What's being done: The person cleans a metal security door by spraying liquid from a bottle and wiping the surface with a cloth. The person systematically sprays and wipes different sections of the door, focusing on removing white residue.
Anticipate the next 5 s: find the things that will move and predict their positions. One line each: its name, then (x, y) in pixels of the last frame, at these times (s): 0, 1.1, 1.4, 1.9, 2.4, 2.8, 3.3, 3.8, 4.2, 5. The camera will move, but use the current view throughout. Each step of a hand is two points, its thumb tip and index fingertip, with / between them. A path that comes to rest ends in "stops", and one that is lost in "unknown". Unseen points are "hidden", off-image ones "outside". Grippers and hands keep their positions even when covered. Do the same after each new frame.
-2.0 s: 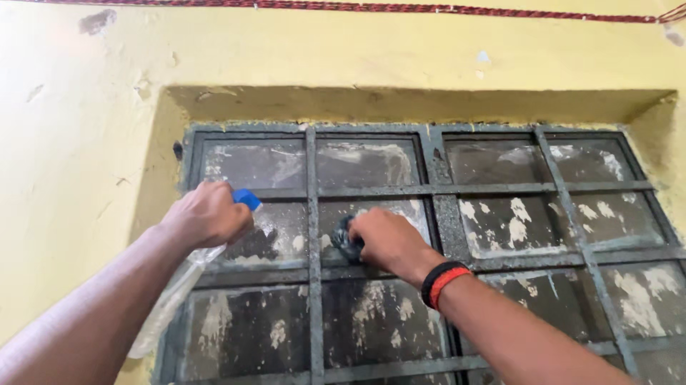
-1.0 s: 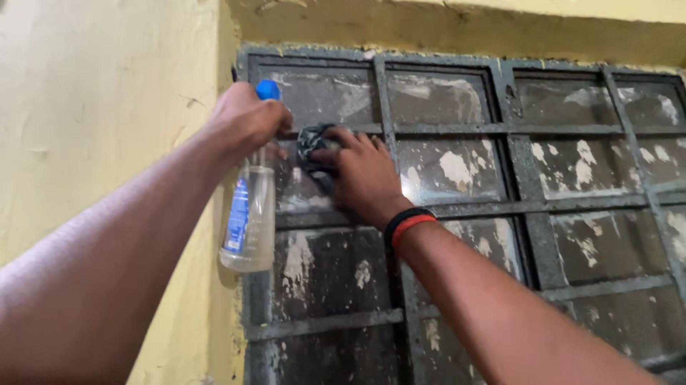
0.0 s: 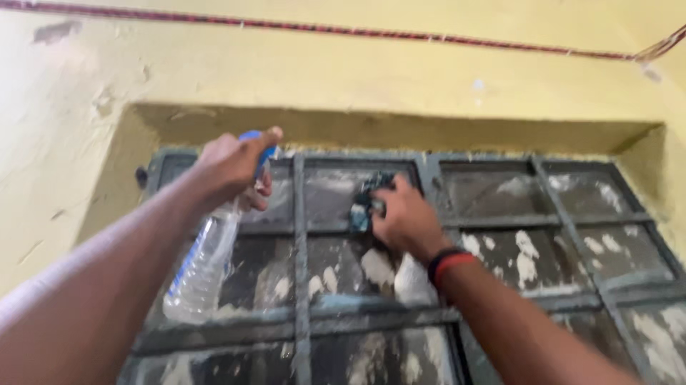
clear spray bottle with blue nozzle: (215, 235) (250, 273) (251, 275) (247, 278) (250, 285) (181, 253) (157, 265) (160, 272) (166, 271) (254, 227)
blue-green patterned cloth: (371, 200) (389, 195) (325, 184) (332, 198) (399, 203) (392, 194) (267, 194) (223, 200) (256, 208) (500, 204)
left hand: (278, 134)/(273, 171) (264, 204)/(277, 218) (266, 206)/(279, 220) (269, 208)/(277, 223) (269, 214)/(279, 229) (217, 165)/(209, 189) (197, 195)/(199, 210) (195, 207)/(197, 221) (204, 204)/(201, 219) (293, 138)/(286, 166)
right hand: (373, 211)/(375, 195) (404, 206)/(394, 183) (341, 208)/(332, 185) (339, 214)/(339, 200) (412, 218)/(401, 199) (408, 215)/(395, 191) (286, 198)/(273, 174) (234, 193)/(223, 181) (277, 204)/(264, 194) (516, 198)/(500, 194)

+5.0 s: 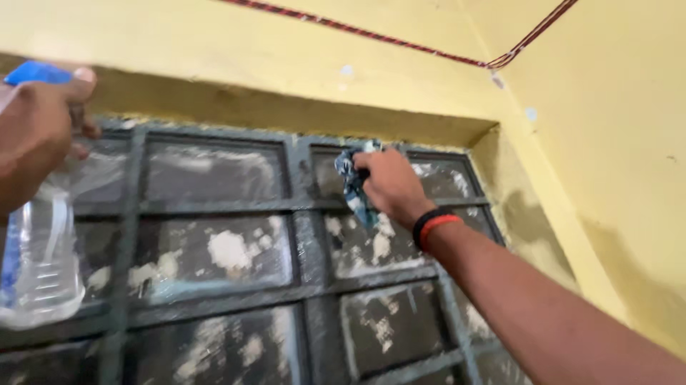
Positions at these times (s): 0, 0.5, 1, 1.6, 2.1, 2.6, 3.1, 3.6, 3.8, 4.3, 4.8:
clear spray bottle with blue nozzle: (43, 209) (271, 214) (316, 218) (259, 238) (267, 243) (280, 249) (325, 273) (375, 292) (391, 294) (471, 271) (494, 209)
blue-green patterned cloth: (355, 182) (374, 187) (381, 192) (383, 174) (340, 174) (382, 164) (372, 230) (427, 248) (388, 235) (398, 231) (407, 146)
left hand: (99, 94)/(101, 130) (328, 144)/(319, 155) (350, 160)/(343, 173) (289, 166)/(293, 188) (297, 181)/(298, 198) (314, 193)/(312, 205) (348, 213)/(324, 216) (391, 230)/(367, 234) (386, 222)/(365, 234) (396, 253)/(394, 222) (386, 163)/(402, 145)
right hand: (368, 177)/(356, 172) (385, 206)/(382, 183) (391, 222)/(385, 186) (383, 193)/(380, 177) (345, 198)/(332, 184) (388, 180)/(378, 167) (387, 238)/(380, 221) (422, 260)/(425, 232) (417, 267)/(400, 257) (458, 219)/(448, 229) (482, 149)/(469, 177)

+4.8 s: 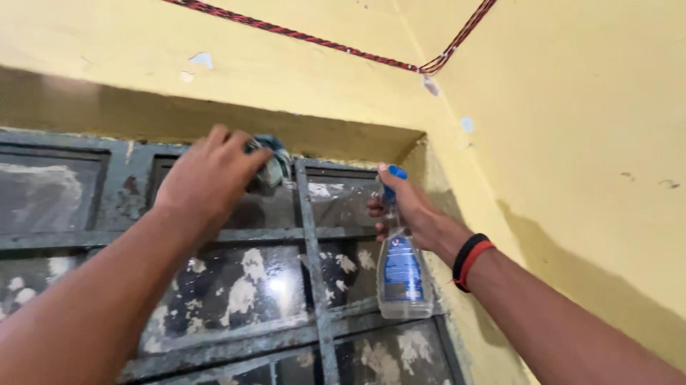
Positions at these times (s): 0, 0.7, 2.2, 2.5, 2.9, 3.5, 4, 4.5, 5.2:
clear spray bottle with blue nozzle: (400, 250) (425, 245) (439, 343) (373, 380) outside outside outside outside outside
blue-green patterned cloth: (268, 161) (333, 151) (228, 228) (214, 322) outside outside outside outside outside
left hand: (233, 185)/(261, 160) (308, 171)/(328, 143) (201, 265)/(218, 222) (170, 357)/(208, 312) outside/(200, 376) outside outside/(203, 384) outside outside
right hand: (381, 168)/(370, 205) (390, 172)/(393, 196) (374, 259)/(381, 287) (316, 290)/(320, 308) (303, 330)/(303, 367) outside outside outside outside

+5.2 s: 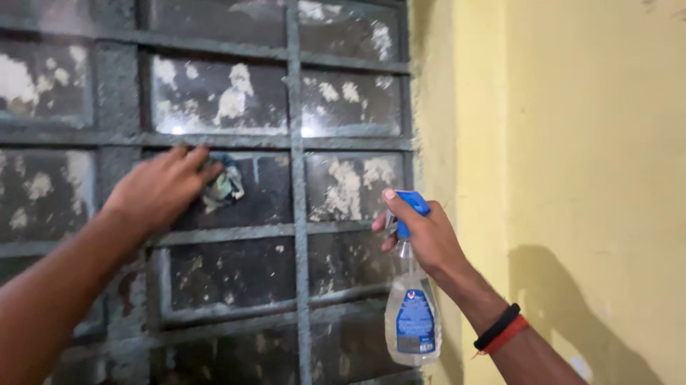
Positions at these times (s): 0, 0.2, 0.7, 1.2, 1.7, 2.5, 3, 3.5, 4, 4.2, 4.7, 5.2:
clear spray bottle with blue nozzle: (411, 284) (422, 282) (415, 275) (438, 285) (454, 310) (327, 344) (321, 354) (337, 371) outside outside outside (74, 384)
blue-green patterned cloth: (221, 183) (242, 211) (319, 178) (394, 193) (386, 205) (199, 247) (220, 265) (238, 272) (232, 278) (214, 293) (107, 298) (52, 376)
left hand: (180, 197)/(221, 169) (202, 210)/(243, 198) (295, 174)/(323, 155) (375, 199)/(390, 185) (368, 208)/(383, 197) (161, 265)/(188, 234) (195, 281)/(202, 253) (201, 284)/(225, 267) (195, 298)/(224, 271) (169, 306)/(202, 277) (93, 330)/(91, 305) outside/(77, 314)
right hand: (389, 191)/(378, 215) (403, 189)/(394, 216) (419, 188)/(409, 212) (445, 196)/(430, 225) (448, 233)/(445, 242) (297, 274)/(301, 284) (301, 276)/(309, 297) (312, 290)/(325, 310) (368, 330)/(373, 335) (354, 348)/(351, 356) (175, 323)/(174, 333) (13, 302)/(58, 325)

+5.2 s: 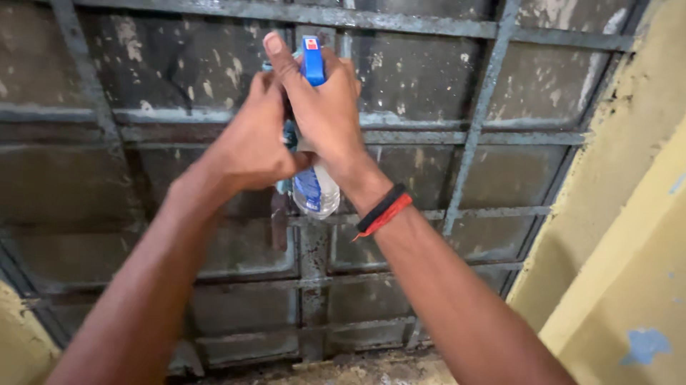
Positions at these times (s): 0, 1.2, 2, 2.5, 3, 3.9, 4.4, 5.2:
clear spray bottle with blue nozzle: (313, 148) (250, 143) (319, 191) (259, 180) (267, 186) (268, 181) (268, 188) (255, 205)
blue-green patterned cloth: (285, 137) (387, 68) (442, 111) (447, 109) (405, 91) (423, 98) (433, 77) (442, 110)
left hand: (311, 153)/(299, 82) (272, 87)/(251, 57) (354, 132)/(350, 141) (280, 120)/(281, 102) (286, 137)/(283, 119) (280, 128)/(272, 117) (289, 140)/(271, 123) (265, 156)/(269, 142)
right hand: (268, 45)/(287, 88) (399, 84)/(393, 45) (448, 131)/(467, 91) (451, 125)/(478, 87) (413, 98)/(427, 73) (432, 102)/(441, 69) (431, 90)/(436, 56) (445, 136)/(442, 102)

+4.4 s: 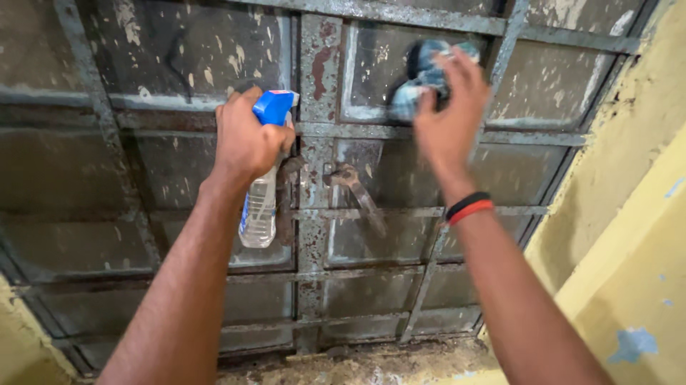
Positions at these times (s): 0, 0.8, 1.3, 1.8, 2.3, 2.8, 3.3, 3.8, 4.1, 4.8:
clear spray bottle with blue nozzle: (263, 180) (250, 195) (254, 187) (253, 208) (264, 225) (243, 210) (244, 208) (248, 224) (243, 219) (243, 217)
blue-green patterned cloth: (426, 78) (433, 110) (420, 114) (421, 109) (420, 113) (423, 118) (417, 119) (385, 154) (343, 189) (344, 203)
left hand: (285, 134)/(268, 116) (261, 149)/(266, 135) (271, 129)/(265, 123) (286, 165)/(281, 166) (293, 194)/(283, 184) (292, 201)/(295, 194) (286, 201)/(276, 198) (274, 186)/(269, 164) (271, 183)/(265, 170) (269, 173)/(263, 165)
right hand: (423, 91)/(428, 58) (435, 136)/(433, 103) (423, 136)/(434, 104) (425, 132)/(436, 100) (424, 134)/(435, 101) (425, 139)/(436, 105) (421, 140)/(431, 106) (392, 161)/(405, 133) (346, 204)/(357, 175) (351, 212)/(347, 185)

